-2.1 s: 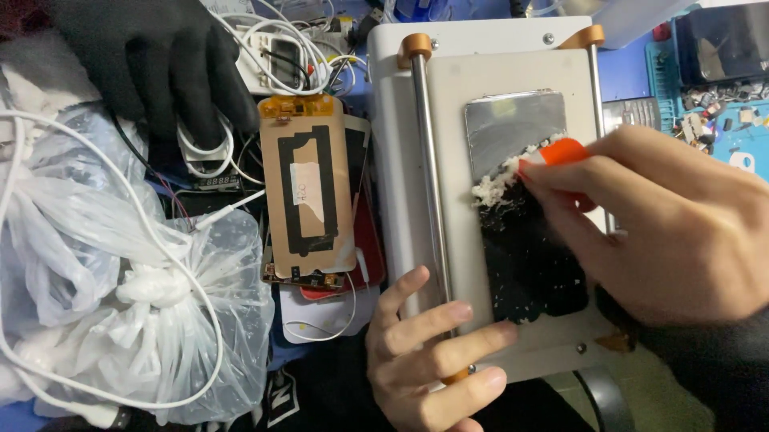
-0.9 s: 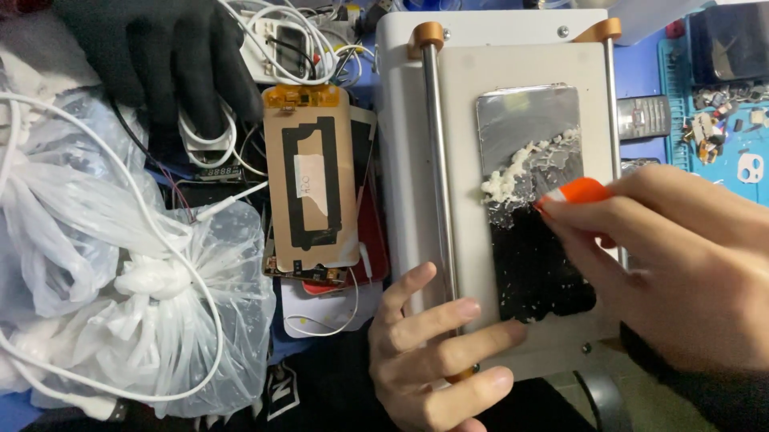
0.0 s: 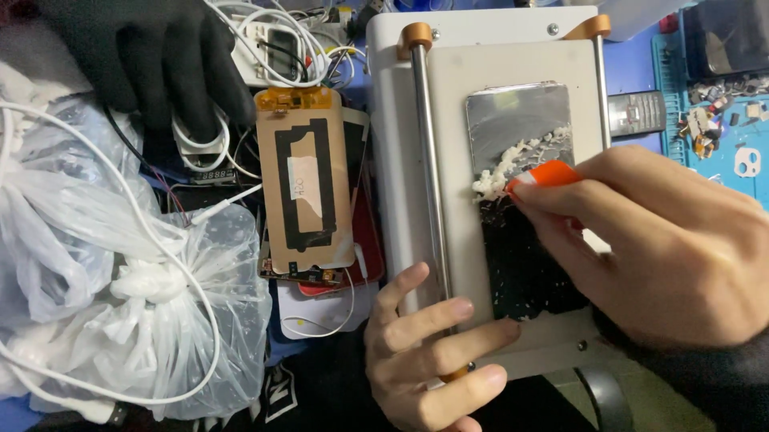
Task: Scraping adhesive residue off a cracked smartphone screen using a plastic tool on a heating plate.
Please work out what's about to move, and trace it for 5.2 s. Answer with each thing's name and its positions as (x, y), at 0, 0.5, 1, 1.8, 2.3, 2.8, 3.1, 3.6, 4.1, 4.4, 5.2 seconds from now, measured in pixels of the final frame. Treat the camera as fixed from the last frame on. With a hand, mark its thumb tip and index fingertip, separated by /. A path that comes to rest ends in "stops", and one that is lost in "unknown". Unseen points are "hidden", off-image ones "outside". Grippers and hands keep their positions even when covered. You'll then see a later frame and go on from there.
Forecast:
orange plastic scraper: (550, 176) (582, 207) (545, 175) (559, 204) (533, 183) (559, 230) (553, 220) (526, 189) (547, 223) (551, 224) (512, 174)
right hand: (544, 217)/(537, 188) (555, 239)/(548, 211) (532, 208)/(533, 185) (530, 229)/(532, 211) (518, 217)/(522, 197) (529, 258)/(528, 238) (520, 247)/(517, 224) (510, 227)/(511, 209) (521, 245)/(529, 230) (518, 246)/(524, 233) (496, 211)/(501, 200)

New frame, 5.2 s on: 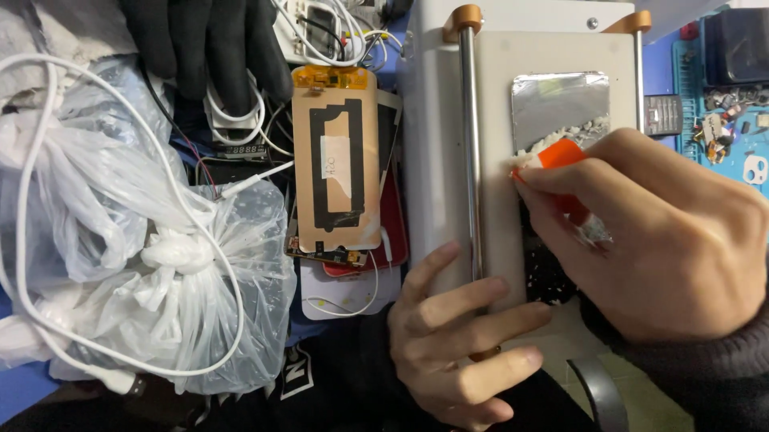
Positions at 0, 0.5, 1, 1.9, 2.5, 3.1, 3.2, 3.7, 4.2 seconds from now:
orange plastic scraper: (559, 157) (576, 193) (575, 207) (574, 186) (596, 182) (586, 189) (577, 162) (594, 187) (585, 150)
left hand: (508, 426)/(531, 355) (507, 425)/(531, 352) (511, 423)/(536, 353) (503, 423)/(529, 353) (506, 424)/(529, 355) (511, 423)/(530, 354) (509, 429)/(530, 356) (522, 428)/(535, 355) (534, 430)/(545, 360)
right hand: (538, 194)/(546, 183) (547, 228)/(551, 209) (551, 241)/(548, 213) (549, 222)/(545, 200) (558, 207)/(559, 188) (552, 214)/(557, 200) (554, 196)/(562, 185) (568, 220)/(581, 199) (569, 202)/(580, 170)

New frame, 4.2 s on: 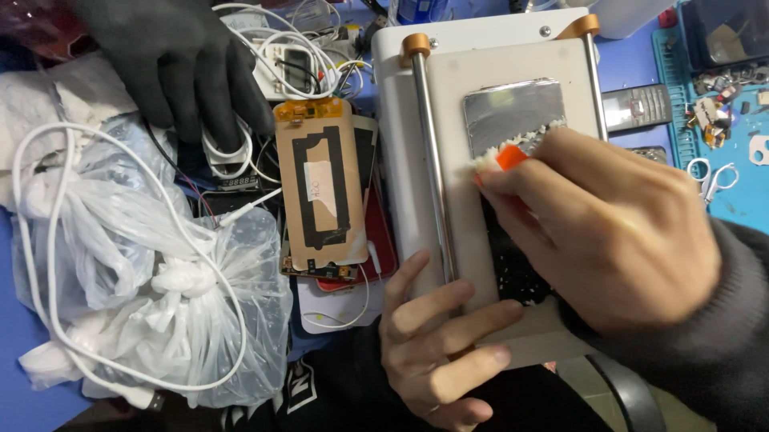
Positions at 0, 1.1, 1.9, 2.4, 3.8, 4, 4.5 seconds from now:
orange plastic scraper: (511, 158) (501, 147) (519, 161) (536, 184) (531, 156) (532, 165) (517, 147)
left hand: (481, 413)/(497, 350) (473, 414)/(497, 349) (467, 403)/(487, 344) (461, 398)/(487, 342) (474, 410)/(492, 344) (467, 406)/(492, 344) (475, 412)/(493, 345)
right hand: (506, 205)/(507, 176) (490, 191)/(495, 168) (498, 196)/(496, 175) (511, 213)/(504, 191) (514, 196)/(514, 175) (508, 202)/(513, 183) (506, 185)/(506, 162)

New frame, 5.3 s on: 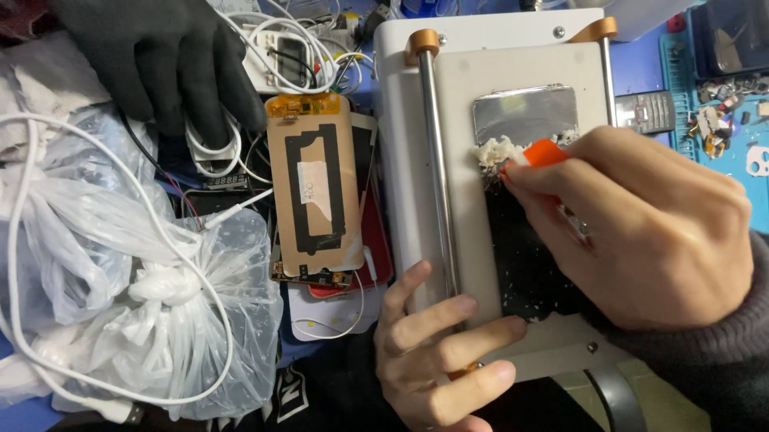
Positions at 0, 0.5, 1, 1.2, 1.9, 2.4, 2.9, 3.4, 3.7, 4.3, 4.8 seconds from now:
orange plastic scraper: (543, 155) (585, 177) (579, 172) (572, 158) (560, 164) (569, 153) (571, 148) (615, 176) (575, 129) (621, 174) (615, 174)
left hand: outside/(501, 365) outside/(506, 366) outside/(508, 371) outside/(509, 367) outside/(505, 365) outside/(505, 366) outside/(510, 371) outside/(504, 368) outside/(502, 368) outside/(503, 368) (492, 426)/(501, 372)
right hand: (525, 187)/(531, 172) (553, 209)/(553, 189) (546, 206)/(552, 185) (550, 202)/(549, 176) (535, 197)/(534, 173) (539, 196)/(538, 170) (544, 193)/(550, 167) (574, 208)/(574, 184) (549, 162)/(561, 148) (575, 207)/(576, 186) (579, 204)/(578, 181)

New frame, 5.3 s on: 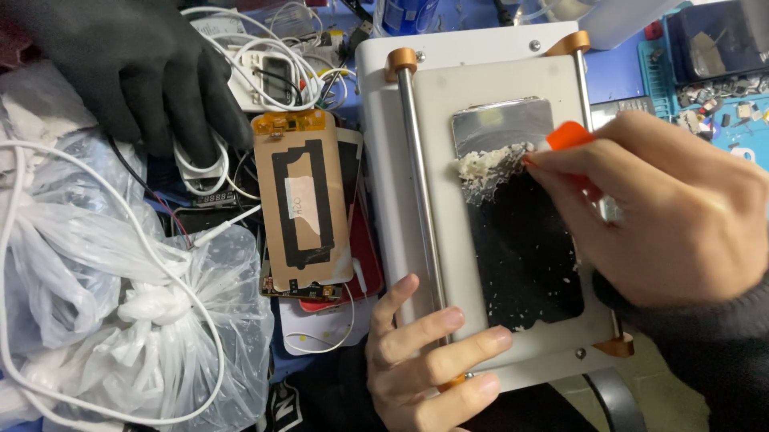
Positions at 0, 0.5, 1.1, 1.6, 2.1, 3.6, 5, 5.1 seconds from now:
orange plastic scraper: (567, 139) (599, 169) (603, 152) (590, 122) (590, 116) (630, 154) (611, 146) (595, 117)
right hand: (544, 169)/(551, 153) (558, 198)/(562, 181) (564, 176)/(572, 160) (556, 156)/(564, 143) (558, 150)/(571, 139) (588, 197)/(591, 177) (568, 176)/(579, 164) (561, 157)/(570, 145)

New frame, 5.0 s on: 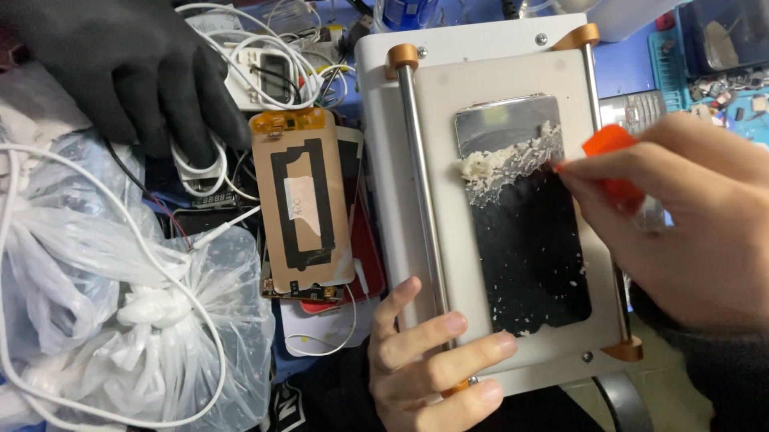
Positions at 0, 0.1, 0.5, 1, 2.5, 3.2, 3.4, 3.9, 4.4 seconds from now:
orange plastic scraper: (608, 146) (591, 117) (605, 129) (602, 125) (588, 112) (601, 157) (592, 129) (610, 157) (576, 120)
left hand: (499, 399)/(484, 381) (500, 403)/(486, 383) (497, 406)/(489, 384) (500, 403)/(486, 383) (492, 420)/(484, 383) (494, 408)/(487, 389) outside/(489, 389) (501, 408)/(489, 391) (504, 410)/(489, 391)
right hand: (565, 178)/(576, 165) (557, 158)/(565, 146) (564, 171)/(570, 154) (557, 155)/(569, 140) (549, 151)/(563, 138) (559, 181)/(566, 166) (564, 171)/(575, 154) (558, 183)/(566, 171) (542, 151)/(561, 141)

